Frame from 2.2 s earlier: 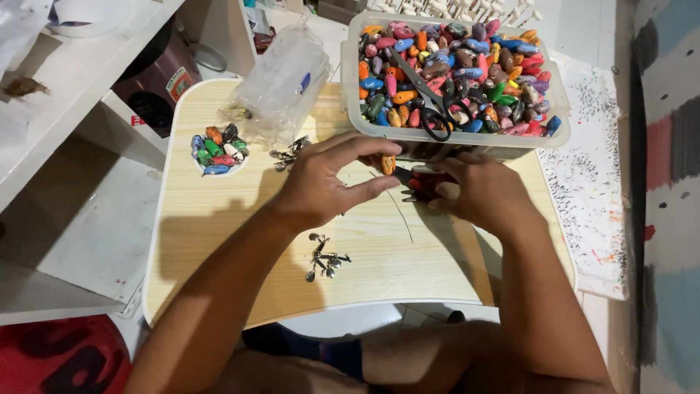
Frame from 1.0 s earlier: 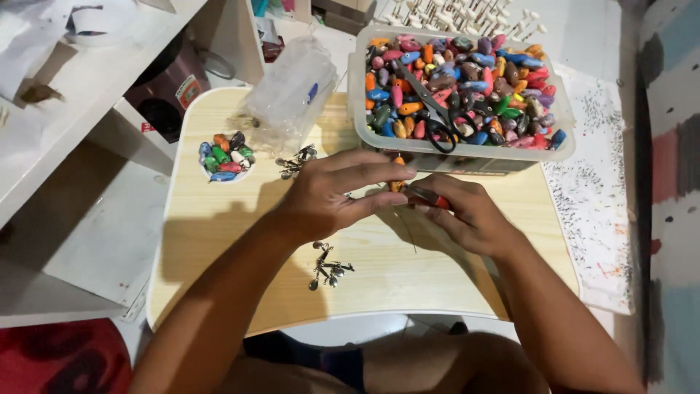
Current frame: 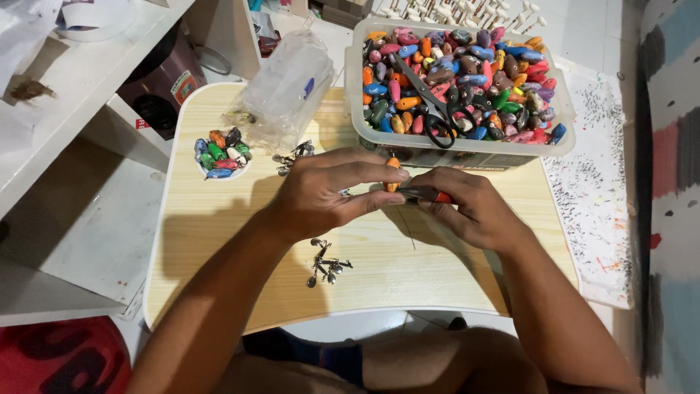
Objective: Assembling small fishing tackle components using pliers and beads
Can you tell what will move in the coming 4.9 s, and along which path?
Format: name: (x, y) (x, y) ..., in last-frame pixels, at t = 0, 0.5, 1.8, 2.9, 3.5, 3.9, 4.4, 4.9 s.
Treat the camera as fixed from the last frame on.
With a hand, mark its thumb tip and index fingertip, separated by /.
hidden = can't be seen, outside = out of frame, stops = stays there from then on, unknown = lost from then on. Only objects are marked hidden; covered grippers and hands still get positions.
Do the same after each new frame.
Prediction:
orange lure body: (392, 175) (412, 205) (395, 173) (407, 184) (407, 186) (416, 196) (432, 243) (367, 142)
red-handled long-nose pliers: (435, 196) (443, 210) (441, 185) (446, 198) (445, 199) (447, 206) (445, 223) (453, 184)
left hand: (393, 195)/(399, 176) (401, 227)/(419, 211) (396, 187)/(407, 160) (408, 206)/(419, 185) (406, 207)/(417, 186) (412, 220)/(430, 199) (422, 261)/(437, 252) (367, 156)/(374, 128)
right hand: (424, 200)/(412, 191) (426, 217)/(430, 222) (438, 196)/(444, 184) (437, 205)/(428, 203) (439, 203)/(428, 201) (439, 212)/(435, 215) (439, 236)/(440, 225) (446, 197)/(447, 180)

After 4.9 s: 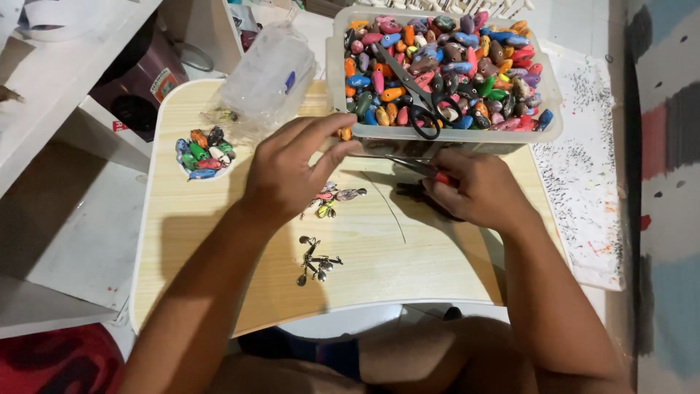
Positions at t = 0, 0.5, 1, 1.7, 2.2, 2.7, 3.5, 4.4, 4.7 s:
orange lure body: (346, 134) (372, 153) (377, 155) (382, 167) (379, 167) (391, 163) (386, 178) stops
red-handled long-nose pliers: (435, 173) (414, 186) (424, 187) (424, 187) (424, 187) hidden hidden hidden hidden
left hand: (347, 148)/(353, 119) (373, 168)/(379, 141) (376, 172)/(383, 135) (378, 183)/(389, 154) (381, 178)/(390, 152) (382, 179)/(393, 152) (381, 190)/(395, 167) stops
right hand: (432, 187)/(433, 169) (428, 205)/(431, 180) (412, 172)/(410, 159) (396, 172)/(394, 169) (426, 154)/(423, 158) (405, 171)/(405, 152) (403, 185)/(404, 172) (395, 192)/(400, 172) (394, 195)/(403, 177)

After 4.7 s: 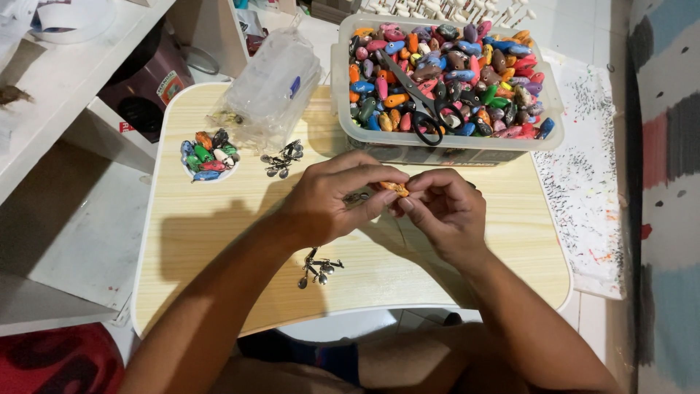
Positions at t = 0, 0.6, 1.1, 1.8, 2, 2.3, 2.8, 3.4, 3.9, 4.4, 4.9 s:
orange lure body: (395, 188) (400, 191) (400, 192) (398, 189) (390, 184) (387, 185) (392, 182) (399, 193) (401, 199) stops
red-handled long-nose pliers: hidden hidden hidden hidden (427, 196) (424, 196) (459, 200) (454, 211) (455, 218) (454, 221) (446, 217)
left hand: (389, 198)/(403, 179) (389, 191)/(404, 171) (387, 189)/(408, 174) (397, 218)/(408, 169) (392, 205)/(401, 165) (389, 203)/(401, 172) (392, 203)/(404, 178) (399, 213)/(410, 196) (403, 222)/(412, 204) (402, 219)/(411, 205) (398, 216)/(406, 201)
right hand: (402, 202)/(410, 185) (398, 211)/(417, 202) (398, 213)/(418, 202) (392, 217)/(413, 197) (421, 210)/(424, 184) (437, 219)/(435, 184) (464, 213)/(464, 192) (462, 228)/(457, 210) (462, 234)/(458, 219) (457, 234)/(455, 221) (448, 216)/(459, 207)

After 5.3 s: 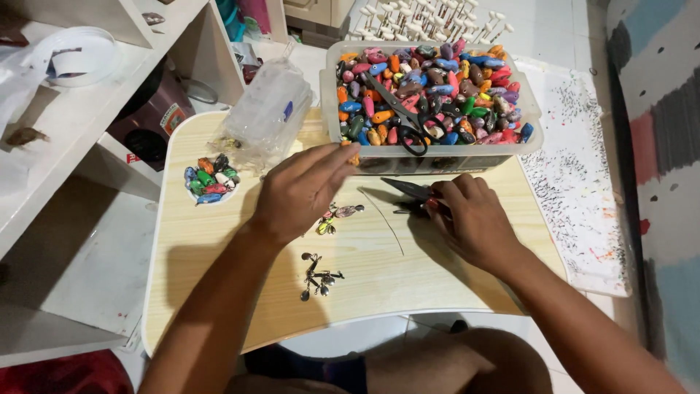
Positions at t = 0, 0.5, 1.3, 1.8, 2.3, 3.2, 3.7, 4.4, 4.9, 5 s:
orange lure body: (351, 154) (365, 169) (372, 183) stops
red-handled long-nose pliers: (429, 198) (422, 199) (446, 204) stops
left hand: (346, 172)/(356, 152) (364, 179)/(370, 153) (369, 189)/(377, 170) (366, 191)/(375, 176) (359, 184)/(374, 169) (361, 187)/(373, 172) (365, 188)/(371, 172) (366, 191)/(366, 177) stops
right hand: (435, 213)/(435, 188) (424, 217)/(425, 189) (381, 200)/(383, 179) (380, 201)/(385, 182) (370, 207)/(385, 198) (367, 207)/(381, 184) (385, 193)/(386, 175) (380, 195)/(382, 180) (381, 194)/(384, 185) (382, 194)/(388, 184)

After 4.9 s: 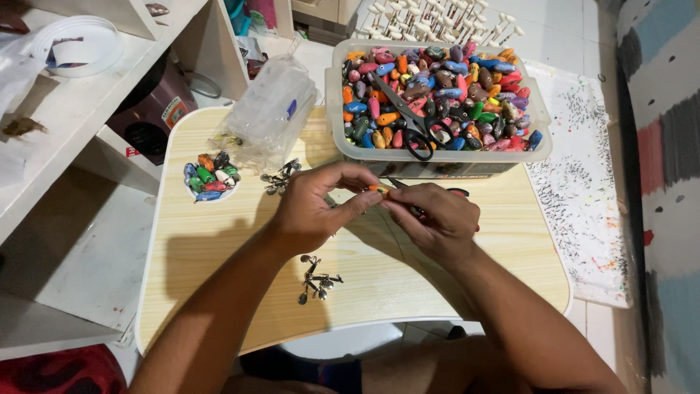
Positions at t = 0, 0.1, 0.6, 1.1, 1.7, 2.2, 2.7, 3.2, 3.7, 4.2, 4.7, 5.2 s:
orange lure body: (378, 189) (382, 190) (382, 190) (376, 187) (371, 186) (365, 185) (343, 191) (322, 196) (302, 201) (312, 200) stops
thin wire strand: (392, 232) (392, 232) (392, 232) (392, 232) hidden hidden (354, 196) (361, 208) (368, 223) (378, 241) (372, 247) (367, 254)
metal swivel with spinner blade: hidden hidden hidden hidden hidden hidden hidden hidden hidden (319, 258) (321, 264) (343, 239)
left hand: (373, 197)/(375, 185) (373, 197)/(375, 184) (372, 196)/(377, 180) (361, 188)/(376, 172) (339, 170)/(372, 168) (337, 167)/(366, 167) (336, 168)/(327, 184) (323, 176)/(312, 203) (298, 235)/(308, 212) (331, 269)/(315, 255) (323, 246)/(327, 245) (342, 234)/(346, 230)
right hand: (390, 202)/(394, 194) (391, 202)/(398, 193) (384, 202)/(395, 180) (378, 204)/(394, 197) (371, 207)/(390, 197) (370, 203)/(383, 195) (385, 225)/(383, 204) (371, 222)/(363, 203) (363, 208)/(373, 205) (383, 210)/(388, 207) (383, 215)/(382, 212) (369, 210)/(367, 204)

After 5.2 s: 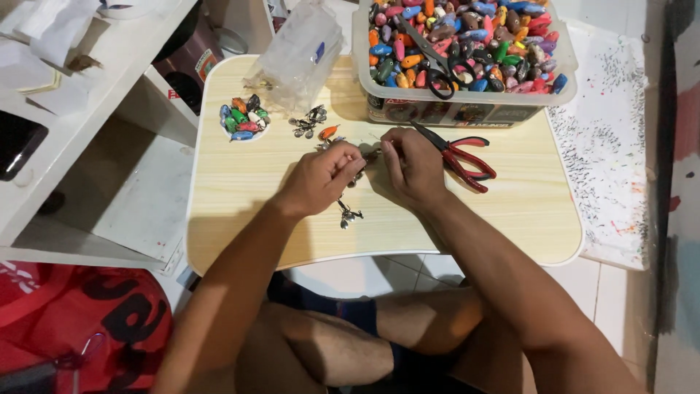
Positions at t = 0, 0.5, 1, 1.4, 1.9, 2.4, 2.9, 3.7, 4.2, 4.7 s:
thin wire strand: (377, 147) hidden hidden hidden hidden (399, 162) (399, 166) (395, 166) (390, 168) (401, 163)
metal swivel with spinner blade: (358, 172) (366, 175) (373, 178) (379, 165) (382, 166) (380, 172) (381, 169) (383, 166) (383, 166) (393, 163)
left hand: (356, 166)/(360, 164) (369, 159)/(368, 155) (367, 156)/(369, 155) (372, 153)/(374, 155) (382, 157)/(384, 154) (385, 182)/(385, 160) (383, 174)/(380, 157) (377, 161)/(374, 158) (380, 160)/(374, 154) (385, 163)/(371, 153)
right hand: (383, 144)/(382, 139) (383, 135)/(381, 127) (386, 134)/(384, 129) (379, 148)/(383, 154) (392, 152)/(393, 164) (411, 152)/(410, 157) (413, 155)/(413, 161) (405, 168)/(401, 166) (402, 174)/(394, 174) (407, 160)/(402, 162)

